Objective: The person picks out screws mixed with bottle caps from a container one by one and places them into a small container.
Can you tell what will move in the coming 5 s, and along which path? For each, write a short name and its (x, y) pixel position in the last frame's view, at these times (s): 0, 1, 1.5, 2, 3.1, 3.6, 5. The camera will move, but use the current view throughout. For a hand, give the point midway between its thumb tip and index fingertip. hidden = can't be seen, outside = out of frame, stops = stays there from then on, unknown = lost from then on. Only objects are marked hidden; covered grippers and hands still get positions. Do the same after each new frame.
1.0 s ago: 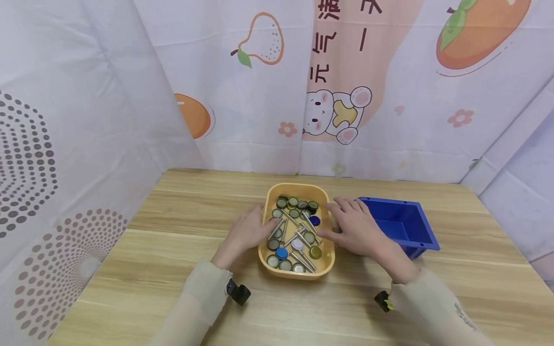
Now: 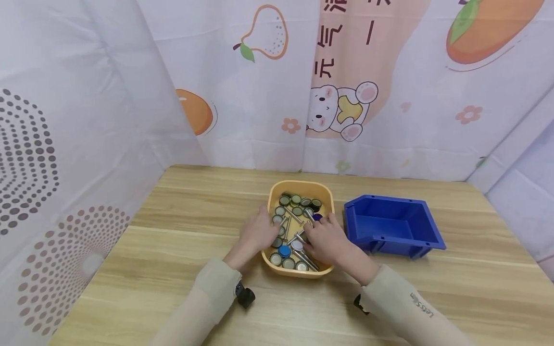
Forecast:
silver screw: hidden hidden hidden hidden (346, 193) (367, 200) (364, 229)
right hand: (312, 244) (310, 235) (314, 236) (309, 228) (354, 203) (378, 209) (353, 201)

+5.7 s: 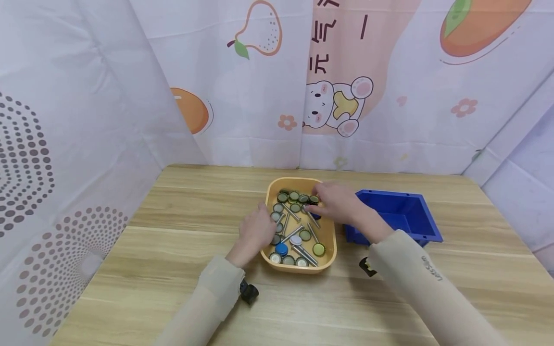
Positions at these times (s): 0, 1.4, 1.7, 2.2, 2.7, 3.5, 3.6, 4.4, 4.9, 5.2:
silver screw: (292, 213) (292, 212) (293, 213) (293, 214) (296, 212) (310, 189) (317, 187) (356, 175) (370, 184) (371, 193)
right hand: (315, 202) (306, 219) (305, 220) (306, 222) (304, 219) (320, 199) (326, 197) (365, 185) (381, 192) (383, 200)

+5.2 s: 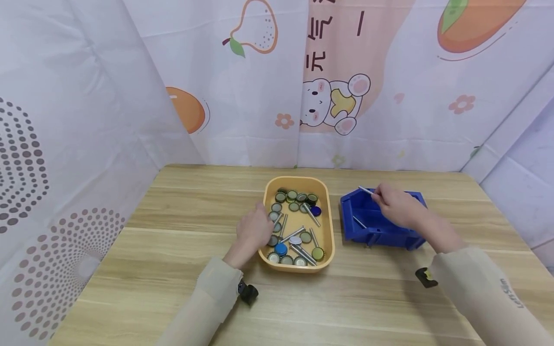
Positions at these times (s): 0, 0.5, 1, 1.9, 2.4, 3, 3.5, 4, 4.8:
silver screw: (368, 191) (372, 215) stops
right hand: (381, 198) (376, 200) (369, 195) (337, 201) (316, 207) (294, 226) (290, 234) (298, 234) (298, 230)

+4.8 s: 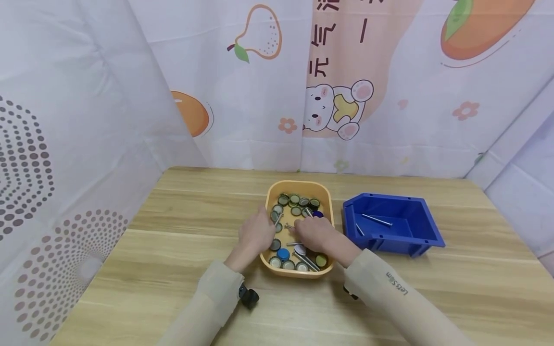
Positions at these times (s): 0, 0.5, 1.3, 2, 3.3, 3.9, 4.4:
silver screw: (293, 229) (291, 229) (296, 209) (329, 196) hidden (372, 225) (372, 225)
right hand: (300, 234) (299, 235) (305, 217) (337, 203) (378, 208) (365, 203) (339, 201)

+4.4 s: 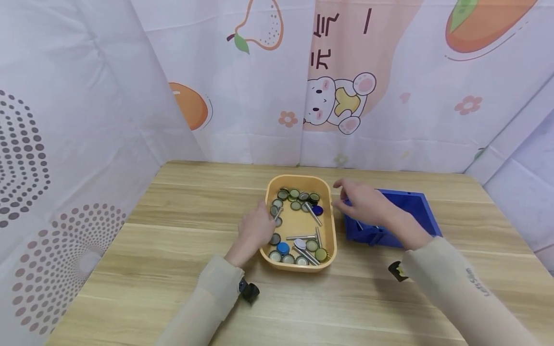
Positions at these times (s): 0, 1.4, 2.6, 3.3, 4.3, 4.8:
silver screw: (301, 237) (301, 237) (300, 237) (295, 229) (304, 209) (334, 193)
right hand: (340, 196) (308, 244) (309, 246) (304, 236) (315, 216) (343, 200)

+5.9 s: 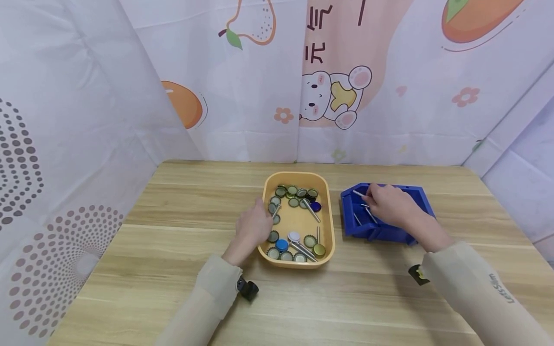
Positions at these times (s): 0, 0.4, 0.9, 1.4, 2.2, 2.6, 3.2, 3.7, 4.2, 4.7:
silver screw: (360, 194) (364, 216) stops
silver screw: (303, 249) (303, 249) (303, 249) (303, 249) (303, 249) (303, 249) (303, 249) (297, 245) (298, 239) (298, 238)
right hand: (373, 202) (374, 205) (364, 198) (343, 203) (323, 218) (315, 235) (312, 252) (313, 255) (311, 244) (308, 245)

